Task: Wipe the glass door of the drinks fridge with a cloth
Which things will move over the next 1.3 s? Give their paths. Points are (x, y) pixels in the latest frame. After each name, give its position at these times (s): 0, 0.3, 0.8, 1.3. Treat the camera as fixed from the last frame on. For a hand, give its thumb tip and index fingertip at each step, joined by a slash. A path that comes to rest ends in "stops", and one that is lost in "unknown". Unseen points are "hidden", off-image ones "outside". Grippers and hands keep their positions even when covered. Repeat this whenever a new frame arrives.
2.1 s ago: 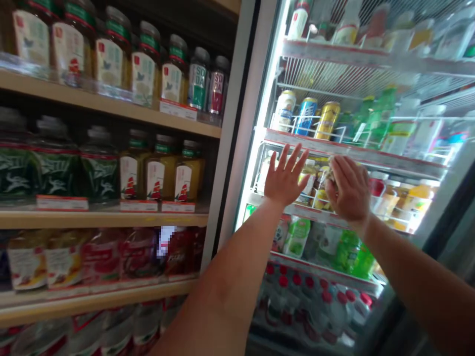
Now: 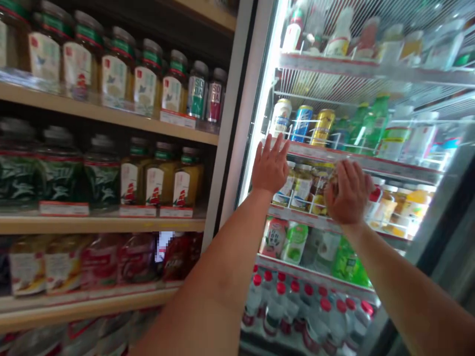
crumpled beige patterned cloth: (337, 183) (346, 181) (347, 178) (347, 166)
right hand: (329, 184)/(339, 162) (337, 181)/(352, 160) (337, 182)/(348, 160) (340, 167)/(353, 146)

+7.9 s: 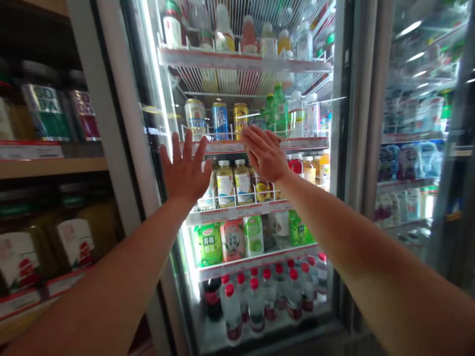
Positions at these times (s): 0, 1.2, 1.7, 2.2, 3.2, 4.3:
crumpled beige patterned cloth: (254, 141) (255, 144) (266, 136) (256, 144) (254, 150) (250, 161)
left hand: (211, 161)/(206, 137) (201, 140)/(195, 115) (200, 140)/(195, 115) (201, 139)/(196, 114) (195, 137)/(197, 114) (197, 137)/(196, 115)
right hand: (255, 143)/(249, 125) (255, 150)/(248, 131) (263, 145)/(258, 125) (256, 153)/(248, 135) (256, 161)/(244, 143) (253, 167)/(241, 151)

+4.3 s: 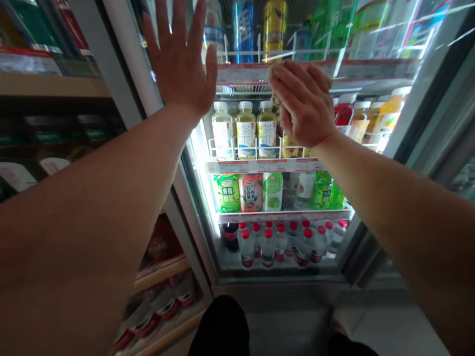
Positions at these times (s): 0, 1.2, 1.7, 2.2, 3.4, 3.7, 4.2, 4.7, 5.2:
crumpled beige patterned cloth: (281, 91) (299, 79) (240, 109) (246, 131) (226, 129) (203, 74) (179, 39) (201, 49) (222, 63)
left hand: (207, 49)/outside (213, 99)/(213, 61) (244, 140)/(253, 115) (235, 141)/(250, 121) (238, 134)/(233, 102) (223, 104)/(232, 73) (210, 73)/(199, 23) (225, 85)/(228, 49) (238, 92)/(245, 52)
right hand: (285, 102)/(270, 73) (292, 100)/(287, 67) (237, 127)/(229, 94) (300, 146)/(304, 115) (299, 143)/(299, 118) stops

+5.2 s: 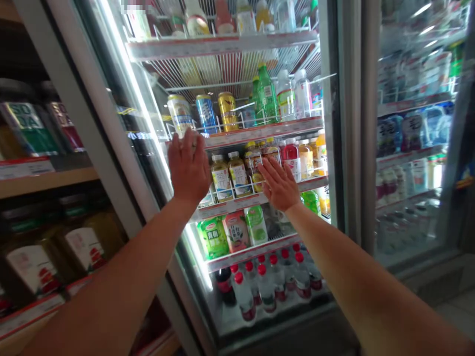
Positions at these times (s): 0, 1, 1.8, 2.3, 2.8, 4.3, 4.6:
crumpled beige patterned cloth: (193, 144) (248, 183) (218, 142) (228, 147) (252, 161) (240, 157) (245, 159)
left hand: (208, 159)/(208, 136) (250, 195)/(264, 177) (232, 158)/(233, 137) (236, 159)/(241, 140) (250, 171)/(260, 157) (244, 168)/(250, 151) (248, 173)/(258, 157)
right hand: (264, 183)/(257, 165) (288, 156)/(284, 137) stops

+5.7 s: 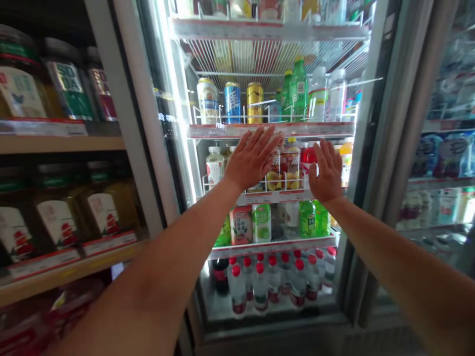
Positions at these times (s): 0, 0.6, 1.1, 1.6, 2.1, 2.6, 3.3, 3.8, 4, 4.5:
crumpled beige patterned cloth: (270, 144) (253, 131) (261, 129) (324, 79) (318, 85) (308, 67) (300, 80) (284, 95) (316, 93) (304, 101)
left hand: (271, 157)/(281, 136) (260, 143)/(248, 117) (261, 149)/(258, 117) (266, 152)/(269, 128) (256, 110)/(259, 77) (258, 110)/(259, 79) (251, 112)/(254, 81) (254, 109)/(252, 80) stops
right hand: (312, 163)/(313, 142) (265, 158)/(251, 134) (267, 139)/(254, 124) (302, 95)/(317, 70) (308, 106)/(306, 88) (292, 89)/(292, 72) (289, 99)/(290, 82) (281, 118)/(280, 95) (302, 107)/(310, 82) (295, 105)/(298, 91)

